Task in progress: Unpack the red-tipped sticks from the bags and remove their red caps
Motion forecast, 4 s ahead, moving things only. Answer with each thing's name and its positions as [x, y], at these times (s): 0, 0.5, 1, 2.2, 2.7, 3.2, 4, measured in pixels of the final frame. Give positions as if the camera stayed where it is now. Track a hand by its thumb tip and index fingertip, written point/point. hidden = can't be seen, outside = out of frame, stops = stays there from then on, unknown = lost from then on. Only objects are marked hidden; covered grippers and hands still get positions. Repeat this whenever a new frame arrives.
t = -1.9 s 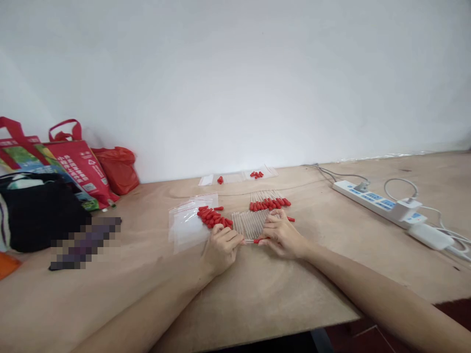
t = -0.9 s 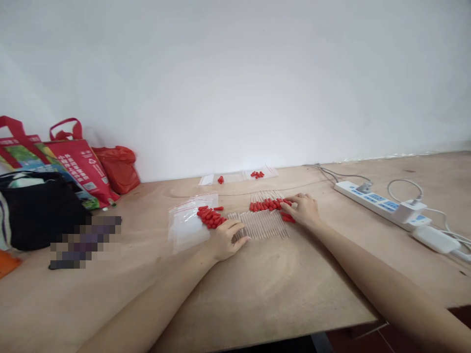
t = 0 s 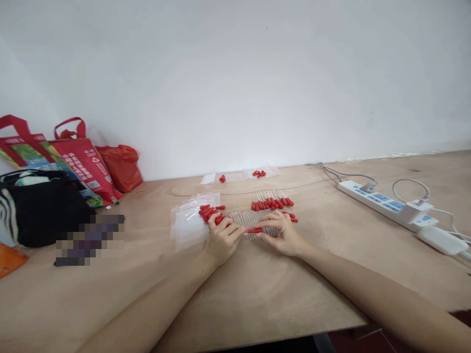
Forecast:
red rubber cap: [255, 230] [256, 240] [282, 205] hidden hidden hidden hidden
clear glass stick: [242, 232] [247, 241] [234, 221] hidden hidden hidden hidden
red rubber cap: hidden hidden hidden hidden [289, 200] [258, 229] [284, 206]
clear glass stick: hidden hidden hidden hidden [281, 195] [245, 229] [228, 225]
left hand: [246, 231]/[248, 231] [249, 238]/[249, 241] [229, 230]/[236, 222] [247, 236]/[247, 230] [242, 228]/[242, 225] [245, 228]/[246, 224] [225, 227]/[229, 226]
right hand: [256, 236]/[252, 229] [256, 243]/[257, 245] [288, 207]/[284, 203] [286, 203]/[286, 204] [288, 201]/[286, 202] [263, 228]/[261, 228] [283, 211]/[278, 213]

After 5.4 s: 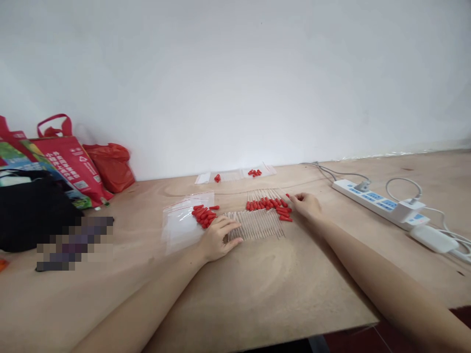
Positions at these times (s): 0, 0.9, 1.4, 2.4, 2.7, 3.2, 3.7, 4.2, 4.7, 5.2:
red rubber cap: [289, 196] [253, 235] [257, 240] [283, 210] hidden hidden hidden hidden hidden hidden
clear glass stick: [280, 193] [242, 236] [247, 241] [239, 217] hidden hidden hidden hidden hidden hidden
red rubber cap: hidden hidden hidden hidden hidden [285, 202] [264, 212] [250, 230] [251, 237] [283, 196]
clear glass stick: hidden hidden hidden hidden hidden hidden [249, 209] [241, 231] [243, 237] [224, 214]
left hand: [242, 239]/[243, 227] [241, 236]/[238, 237] [245, 241]/[243, 240] [237, 224]/[248, 213] [249, 239]/[250, 223] [237, 244]/[247, 229] [237, 228]/[238, 208] [242, 231]/[245, 231] [240, 234]/[243, 236] [220, 224]/[228, 212]
right hand: [289, 197]/[291, 203] [254, 237]/[257, 238] [258, 243]/[263, 246] [283, 212]/[283, 213] [290, 200]/[290, 204] [282, 201]/[287, 207] [268, 212]/[271, 214] [254, 232]/[249, 228] [255, 238]/[256, 241] [284, 199]/[282, 195]

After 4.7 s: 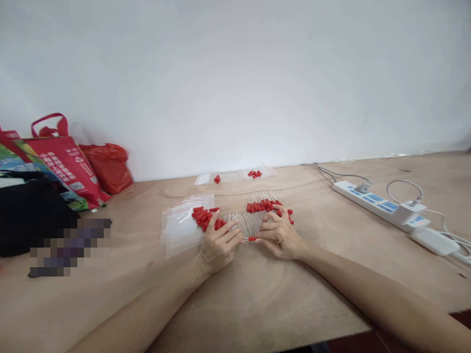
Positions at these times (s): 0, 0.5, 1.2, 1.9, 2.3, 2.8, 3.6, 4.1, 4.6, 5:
red rubber cap: [252, 239] [283, 197] [290, 206] hidden hidden hidden hidden hidden hidden hidden
clear glass stick: [244, 239] [224, 216] [240, 223] hidden hidden hidden hidden hidden hidden hidden
red rubber cap: hidden hidden hidden hidden [281, 202] [280, 196] [252, 229] [281, 209] [282, 202] [283, 210]
clear glass stick: hidden hidden hidden hidden hidden [273, 192] [243, 229] [218, 222] [222, 214] [229, 225]
left hand: [242, 236]/[244, 238] [221, 226]/[229, 214] [246, 230]/[246, 230] [247, 240]/[247, 227] [242, 241]/[244, 227] [235, 237]/[236, 221] [240, 230]/[244, 228] [220, 225]/[222, 226] [220, 219]/[227, 209] [232, 231]/[233, 217]
right hand: [257, 240]/[257, 243] [285, 201]/[283, 196] [290, 207]/[289, 209] [286, 205]/[287, 208] [277, 202]/[283, 206] [279, 196]/[281, 202] [253, 230]/[251, 228] [278, 209]/[274, 212] [287, 205]/[286, 203] [284, 209]/[286, 211]

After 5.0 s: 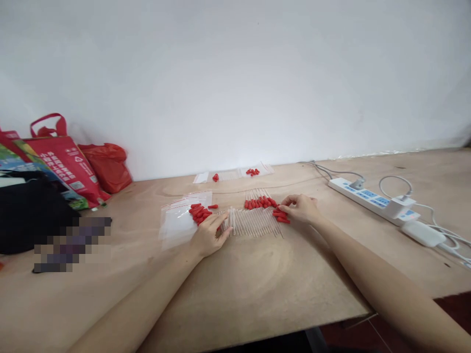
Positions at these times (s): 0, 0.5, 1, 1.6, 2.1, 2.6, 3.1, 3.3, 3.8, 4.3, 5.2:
red rubber cap: hidden [278, 199] [263, 198] [248, 229] [275, 211] [279, 201] [281, 204] hidden hidden hidden hidden
clear glass stick: hidden hidden [253, 197] [239, 231] [214, 217] [236, 210] [239, 221] hidden hidden hidden hidden
red rubber cap: hidden hidden hidden hidden hidden hidden hidden [273, 202] [266, 199] [256, 224] [282, 198]
clear glass stick: hidden hidden hidden hidden hidden hidden hidden hidden [260, 194] [244, 226] [223, 219]
left hand: [230, 227]/[231, 214] [220, 223]/[224, 221] [220, 222]/[223, 209] [234, 230]/[239, 229] [215, 225]/[221, 227] [232, 217]/[240, 210] [252, 237]/[249, 225] [249, 240]/[247, 223] [241, 236]/[242, 223] [241, 227]/[245, 220] [219, 224]/[223, 220]
right hand: [281, 205]/[283, 207] [273, 199]/[276, 204] [268, 201]/[268, 202] [249, 231]/[247, 228] [275, 210]/[271, 213] [282, 203]/[281, 202] [278, 203]/[279, 206] [272, 201]/[273, 202] [266, 198]/[268, 203] [260, 225]/[257, 223] [280, 204]/[276, 202]

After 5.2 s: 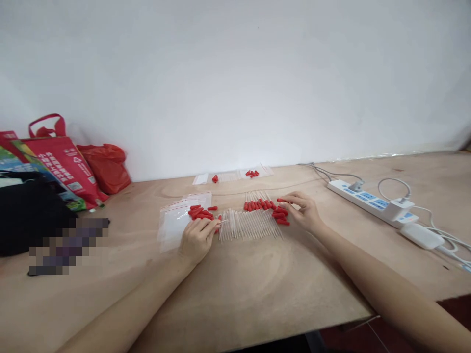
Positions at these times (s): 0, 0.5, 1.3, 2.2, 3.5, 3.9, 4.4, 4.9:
clear glass stick: [223, 221] [239, 213] hidden hidden hidden hidden hidden hidden
red rubber cap: hidden hidden hidden [264, 200] [267, 232] [289, 196] [287, 201] hidden
clear glass stick: hidden hidden hidden [258, 195] [251, 232] [239, 212] [250, 221] hidden
left hand: [219, 225]/[222, 221] [234, 216]/[241, 216] [247, 245]/[247, 221] [246, 242]/[242, 214] [239, 229]/[241, 232] [228, 222]/[239, 212] [252, 227]/[258, 227] [260, 242]/[262, 223]
right hand: [280, 205]/[275, 204] [285, 200]/[286, 201] [286, 201]/[285, 207] [264, 199]/[264, 202] [268, 232]/[274, 236] [289, 200]/[285, 199] [288, 203]/[289, 205] [291, 199]/[292, 204]

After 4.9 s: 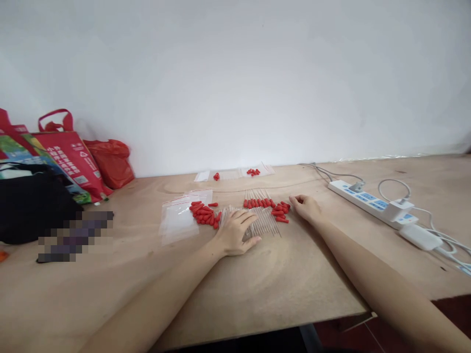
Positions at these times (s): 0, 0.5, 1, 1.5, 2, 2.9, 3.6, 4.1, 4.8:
red rubber cap: hidden [272, 202] [265, 202] [257, 221] [254, 226] [292, 194] [292, 210] [294, 213] [294, 213]
clear glass stick: hidden hidden [260, 195] [245, 219] [244, 227] [240, 207] [250, 221] hidden hidden
left hand: [258, 238]/[261, 220] [253, 233]/[255, 221] [249, 231]/[246, 208] [243, 222]/[248, 212] [243, 225]/[245, 227] [228, 218]/[240, 204] [263, 232]/[258, 227] [251, 238]/[253, 219] [246, 233]/[252, 222]
right hand: [291, 198]/[291, 203] [272, 200]/[274, 204] [264, 202]/[268, 207] [263, 222]/[264, 224] [253, 229]/[252, 228] [292, 197]/[288, 194] [293, 210]/[291, 211] [287, 199]/[286, 201] [264, 193]/[268, 196]

